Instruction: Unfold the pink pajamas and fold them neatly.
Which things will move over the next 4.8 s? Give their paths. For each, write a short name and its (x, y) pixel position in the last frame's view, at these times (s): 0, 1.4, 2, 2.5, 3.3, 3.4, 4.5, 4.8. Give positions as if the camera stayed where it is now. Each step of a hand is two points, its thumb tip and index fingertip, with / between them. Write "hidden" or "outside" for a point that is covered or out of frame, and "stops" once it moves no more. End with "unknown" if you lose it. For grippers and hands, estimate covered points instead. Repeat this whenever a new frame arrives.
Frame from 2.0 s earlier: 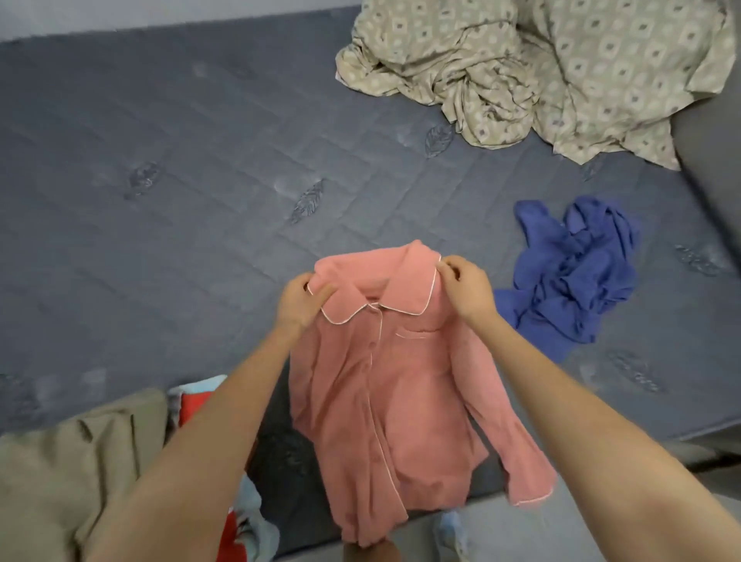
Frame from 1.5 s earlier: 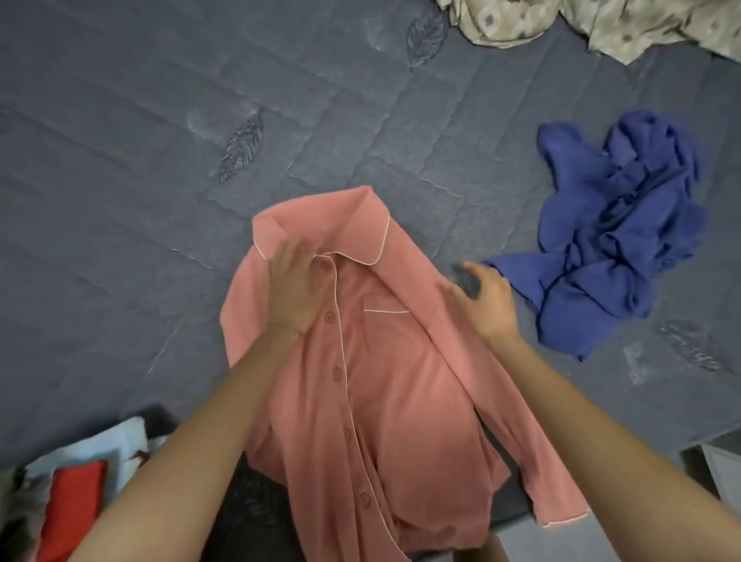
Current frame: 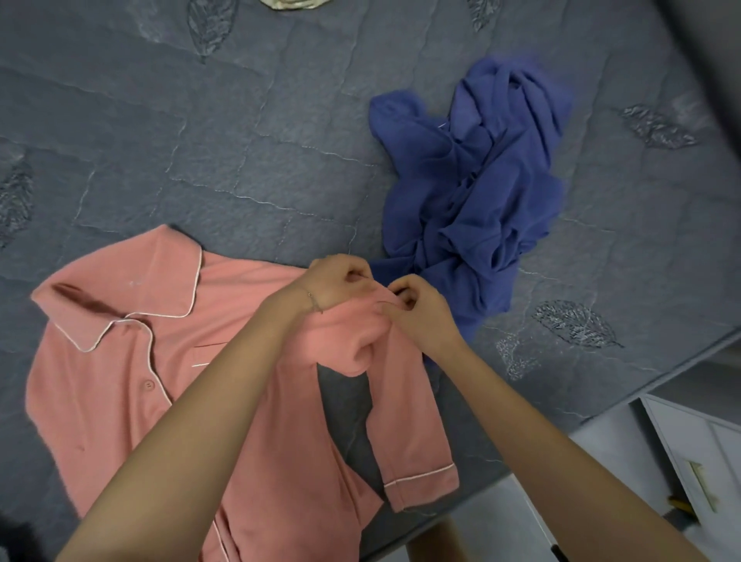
pink pajama shirt: (214, 411) (213, 395) (227, 421) (227, 421) (216, 422) (214, 422) (176, 443) (179, 450)
left hand: (372, 281)/(372, 288) (337, 249)/(338, 221) (190, 376)/(170, 335) (80, 454)/(53, 424) (47, 419)/(47, 421) (39, 423)/(20, 437) (24, 486)/(11, 503) (24, 502)/outside
right hand: (375, 305)/(385, 294) (491, 237)/(484, 212) (277, 333)/(282, 277) (166, 406)/(155, 350) (37, 428)/outside (38, 429)/(15, 394) (2, 453)/outside (36, 448)/(30, 450)

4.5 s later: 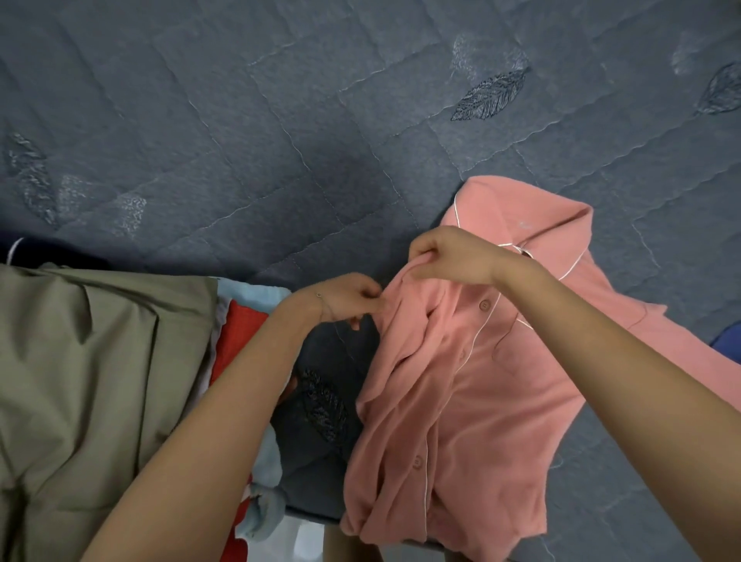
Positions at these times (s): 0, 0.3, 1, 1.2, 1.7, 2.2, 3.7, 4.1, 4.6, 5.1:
pink pajama shirt: (480, 365) (480, 371) (480, 377) (477, 381) (485, 386) (483, 398) (464, 356) (479, 365) (480, 364) (498, 401)
left hand: (389, 307)/(383, 313) (389, 319)/(379, 315) (394, 329)/(382, 322) (396, 327)/(398, 323) (397, 376)/(389, 366) (354, 337)/(335, 341) (345, 217)/(346, 162) (428, 393)/(417, 339) (361, 451)/(357, 445) (357, 478)/(357, 502)
right hand: (411, 277)/(418, 276) (421, 289)/(409, 285) (444, 312)/(424, 307) (410, 329)/(403, 318) (432, 309)/(435, 315) (472, 265)/(474, 275) (412, 252)/(436, 211) (479, 403)/(507, 357) (495, 500)/(523, 487) (546, 519)/(550, 537)

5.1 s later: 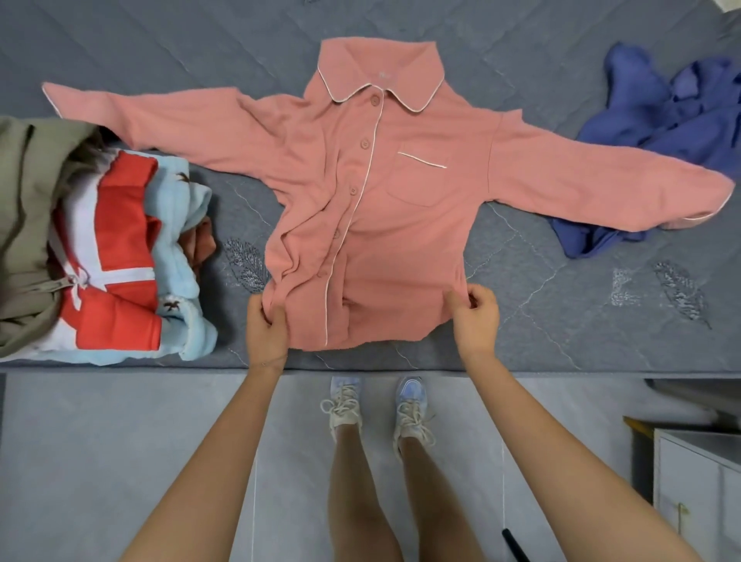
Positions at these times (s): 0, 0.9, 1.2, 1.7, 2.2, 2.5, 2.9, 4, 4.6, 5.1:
pink pajama shirt: (376, 197) (376, 207) (377, 209) (375, 209) (378, 213) (380, 212) (377, 209) (389, 219) (389, 219) (382, 200)
left hand: (279, 301)/(276, 310) (284, 344)/(295, 359) (295, 352)/(305, 358) (295, 345)/(298, 353) (284, 348)/(284, 357) (288, 348)/(288, 356) (320, 340)/(296, 323) (270, 138)/(245, 101) (144, 98)/(113, 54) (69, 129)/(50, 135)
right hand: (448, 292)/(454, 307) (438, 346)/(445, 353) (428, 343)/(449, 360) (472, 343)/(469, 358) (506, 338)/(502, 354) (529, 335)/(529, 353) (492, 318)/(500, 316) (309, 120)/(330, 82) (241, 93)/(265, 47) (208, 113)/(227, 64)

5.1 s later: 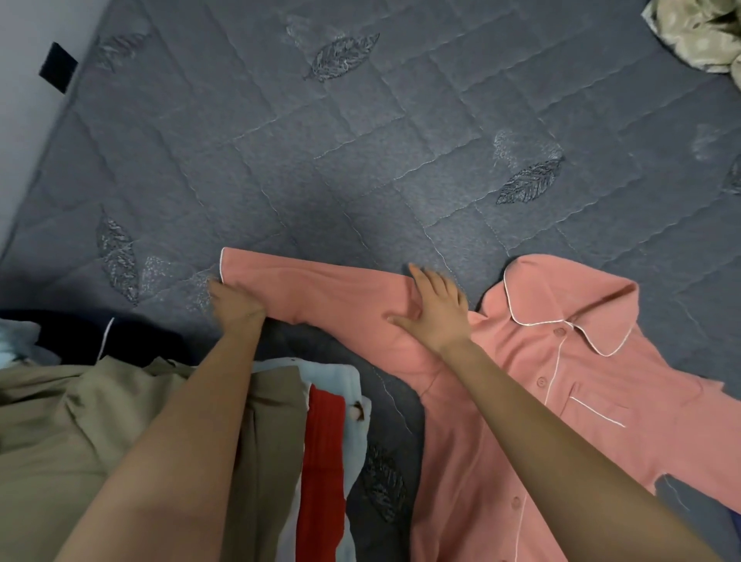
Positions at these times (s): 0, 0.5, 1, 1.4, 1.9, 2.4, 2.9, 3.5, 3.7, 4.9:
pink pajama shirt: (533, 423) (539, 430) (541, 450) (547, 454) (564, 462) (566, 463) (591, 467) (659, 490) (698, 507) (560, 465)
left hand: (237, 289)/(214, 284) (333, 262)/(322, 248) (535, 374)/(549, 343) (610, 427)/(615, 387) (688, 483)/(680, 476) (599, 434)/(610, 394) (690, 463)/(697, 421) outside outside (489, 360)/(493, 377)
right hand: (386, 314)/(414, 262) (400, 321)/(436, 265) (529, 409)/(572, 355) (620, 456)/(654, 409) (672, 420)/(673, 433) (682, 438)/(677, 426) outside outside outside (582, 421)/(597, 391)

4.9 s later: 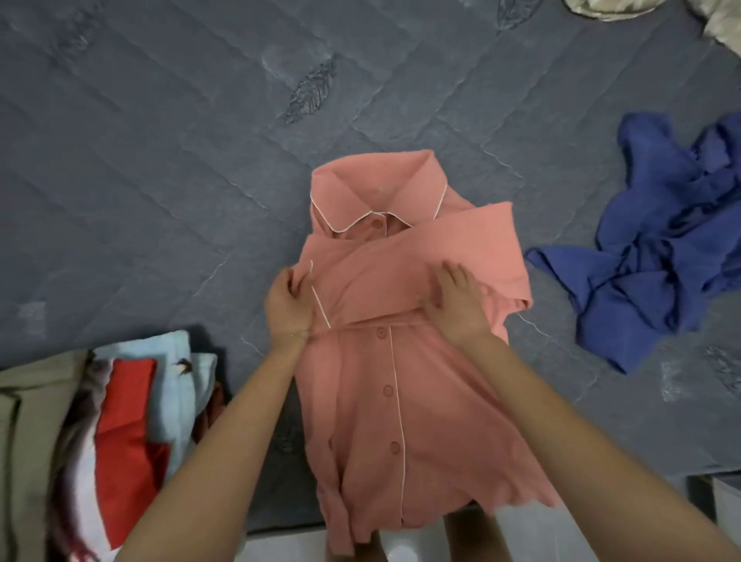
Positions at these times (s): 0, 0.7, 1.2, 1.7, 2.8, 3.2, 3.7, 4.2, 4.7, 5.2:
pink pajama shirt: (405, 342) (395, 343) (405, 351) (402, 358) (390, 290) (376, 242) (381, 224) (383, 228) (372, 224) (324, 229)
left hand: (307, 275)/(307, 288) (288, 291)/(277, 275) (383, 436)/(369, 396) (325, 518)/(313, 502) (279, 268)/(287, 262) (261, 184)/(275, 180) (368, 247)/(345, 208) (405, 274)/(404, 245) (385, 243)/(394, 234) (300, 242)/(291, 240)
right hand: (420, 296)/(432, 264) (432, 331)/(447, 295) (473, 447)/(480, 394) (513, 480)/(548, 432) (484, 244)/(478, 240) (484, 167)/(485, 166) (453, 215)/(493, 186) (473, 229)/(484, 233) (442, 207)/(450, 205) (306, 262)/(285, 234)

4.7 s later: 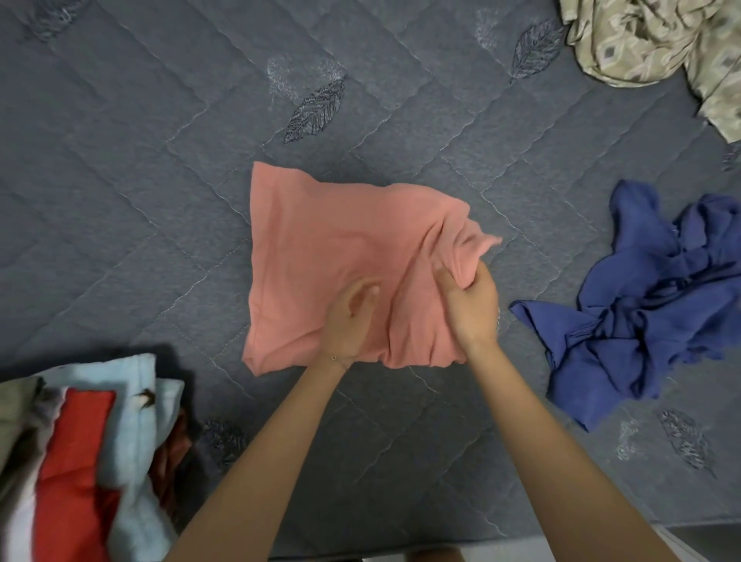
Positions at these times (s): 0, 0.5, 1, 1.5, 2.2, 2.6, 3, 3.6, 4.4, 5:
pink pajama shirt: (365, 272) (314, 266) (305, 269) (308, 269) (352, 338) (345, 336) (334, 386) outside outside outside
left hand: (376, 288)/(386, 280) (288, 283)/(278, 272) (257, 333)/(259, 325) (276, 332)/(263, 334) (261, 264)/(263, 259) (299, 344)/(261, 323) (282, 376)/(261, 371) outside outside outside
right hand: (437, 261)/(445, 259) (292, 303)/(272, 270) (299, 247)/(290, 199) (317, 228)/(370, 192) (391, 352)/(433, 358) (381, 340)/(446, 303) (386, 380)/(394, 353) outside outside outside

